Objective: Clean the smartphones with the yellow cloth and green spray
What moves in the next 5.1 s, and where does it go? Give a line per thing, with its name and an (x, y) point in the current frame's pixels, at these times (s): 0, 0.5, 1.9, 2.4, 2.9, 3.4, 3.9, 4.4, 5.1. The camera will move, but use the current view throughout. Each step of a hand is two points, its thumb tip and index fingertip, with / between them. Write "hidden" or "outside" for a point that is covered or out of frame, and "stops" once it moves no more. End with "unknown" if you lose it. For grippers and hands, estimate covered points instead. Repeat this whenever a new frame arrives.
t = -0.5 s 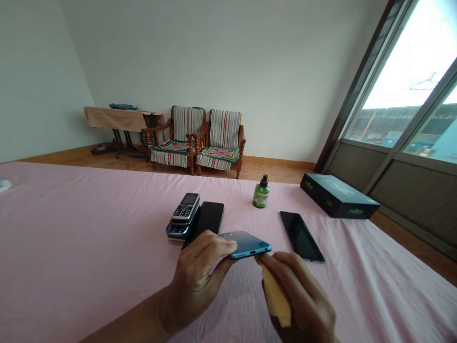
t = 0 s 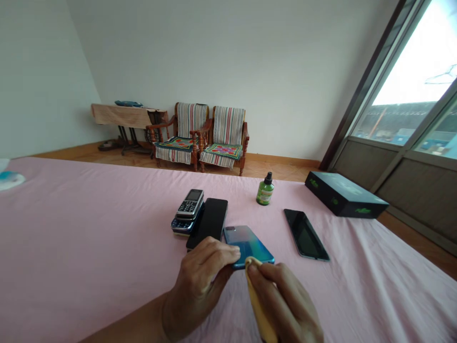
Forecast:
iridescent blue smartphone: (248, 246) (245, 248) (244, 265) (238, 259) (239, 266) (238, 268) (242, 267) (240, 272) (243, 268)
yellow cleaning cloth: (259, 307) (259, 314) (282, 262) (252, 300) (247, 233) (247, 259) (255, 251) (248, 263) (249, 245)
left hand: (234, 262)/(244, 262) (232, 261)/(241, 261) (236, 300)/(243, 299) (232, 314)/(237, 310) (232, 308)/(234, 309) (232, 309)/(234, 313) (236, 308)/(239, 313) stops
right hand: (266, 295)/(250, 269) (262, 302)/(247, 276) (272, 256)/(265, 252) (246, 295)/(231, 300) (251, 233)/(237, 232) (252, 261)/(233, 257) (260, 255)/(243, 248) (253, 264)/(234, 258) (256, 248)/(239, 242)

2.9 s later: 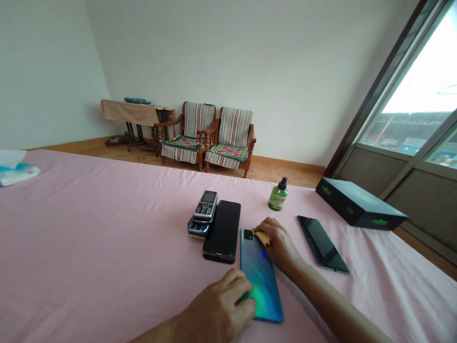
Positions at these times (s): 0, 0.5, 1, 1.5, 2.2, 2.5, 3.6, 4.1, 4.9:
yellow cleaning cloth: (263, 238) (266, 266) (273, 258) (267, 270) (266, 251) (278, 237) (268, 238) (259, 231) (255, 243)
right hand: (266, 238)/(253, 236) (270, 268)/(252, 263) (279, 262)/(260, 254) (272, 271)/(253, 264) (273, 254)/(256, 247) (270, 236)/(265, 233) (267, 239)/(259, 237) (262, 233)/(252, 234) (261, 244)/(246, 245)

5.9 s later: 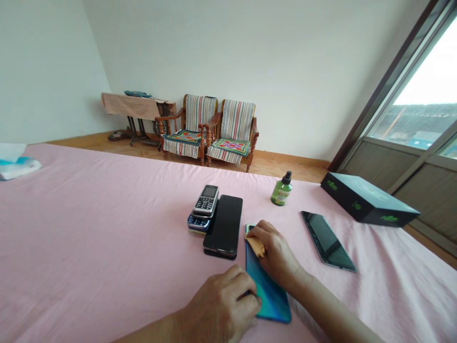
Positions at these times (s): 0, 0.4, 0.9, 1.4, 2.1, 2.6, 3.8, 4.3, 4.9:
yellow cleaning cloth: (256, 246) (262, 231) (261, 240) (268, 232) (269, 241) (261, 246) (260, 226) (264, 222) (267, 234)
right hand: (263, 247)/(247, 244) (266, 233)/(252, 231) (266, 241)/(249, 240) (266, 231)/(258, 230) (269, 243)/(258, 244) (264, 245)/(249, 244) (262, 228)/(251, 229) (258, 223)/(252, 225) (262, 235)/(260, 240)

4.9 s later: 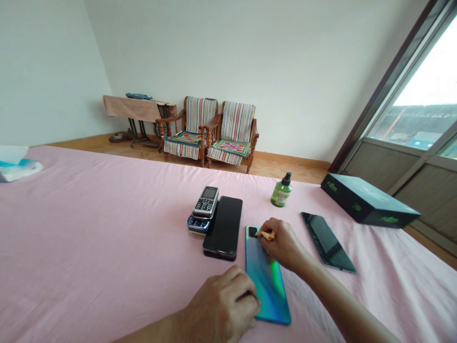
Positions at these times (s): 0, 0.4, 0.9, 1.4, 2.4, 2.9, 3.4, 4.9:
iridescent blue smartphone: (265, 272) (265, 272) (265, 273) (265, 272) (264, 258) (266, 272) (266, 271) (261, 263)
yellow cleaning cloth: (266, 235) (266, 231) (264, 237) (259, 238) (271, 309) (294, 269) (279, 253) (275, 293)
left hand: (256, 319)/(261, 314) (256, 321)/(262, 316) (257, 319)/(263, 316) (255, 320)/(264, 318) (239, 319)/(256, 286) (252, 330)/(260, 301) (251, 318)/(260, 304) (251, 323)/(258, 303)
right hand: (262, 236)/(260, 241) (261, 229)/(255, 231) (258, 236)/(253, 237) (264, 239)/(247, 235) (260, 304)/(247, 308) (281, 270)/(271, 269) (278, 253)/(263, 246) (272, 294)/(255, 295)

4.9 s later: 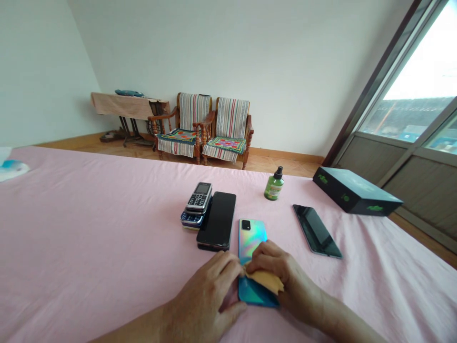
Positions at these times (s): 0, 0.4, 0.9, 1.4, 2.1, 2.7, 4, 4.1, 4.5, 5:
iridescent blue smartphone: (252, 253) (257, 260) stops
yellow cleaning cloth: (265, 280) (277, 249) (259, 225) (267, 232) (265, 225) (272, 245) (252, 224) (250, 225) (253, 225) (250, 240)
left hand: (241, 308)/(248, 290) (244, 307)/(255, 281) (239, 308)/(253, 280) (240, 305)/(255, 280) (242, 307)/(256, 280) (242, 307)/(254, 281) (241, 308)/(252, 288) stops
right hand: (262, 282)/(245, 283) (264, 252)/(259, 252) (258, 226)/(246, 224) (262, 232)/(252, 231) (260, 226)/(252, 226) (271, 245)/(256, 245) (257, 224)/(246, 225) (255, 225)/(243, 226) (256, 225)/(239, 221) (253, 240)/(234, 234)

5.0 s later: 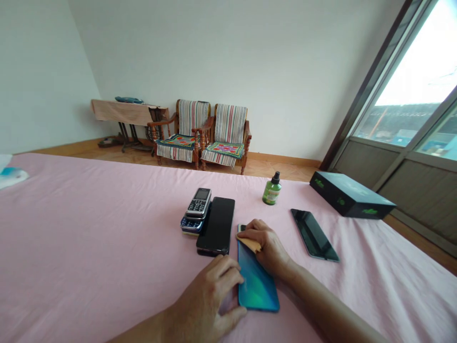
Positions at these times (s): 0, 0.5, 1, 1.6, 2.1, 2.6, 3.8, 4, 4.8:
iridescent blue smartphone: (256, 268) (254, 263) (257, 265) (256, 265) (256, 264) (253, 260) (253, 254) (254, 251) (249, 253)
yellow cleaning cloth: (250, 245) (269, 324) (269, 228) (289, 305) (280, 276) (281, 266) (270, 258) (267, 284) (264, 263)
left hand: (240, 312)/(251, 292) (247, 311)/(247, 285) (246, 313)/(253, 284) (248, 311)/(255, 286) (248, 313)/(254, 287) (250, 315)/(255, 270) (238, 290)/(247, 288) (239, 290)/(248, 286) (235, 282)/(244, 281)
right hand: (253, 245)/(234, 239) (253, 337)/(242, 325) (264, 227)/(257, 227) (277, 298)/(265, 296) (262, 268)/(259, 273) (264, 256)/(258, 256) (265, 252)/(249, 239) (263, 274)/(245, 256) (269, 257)/(246, 239)

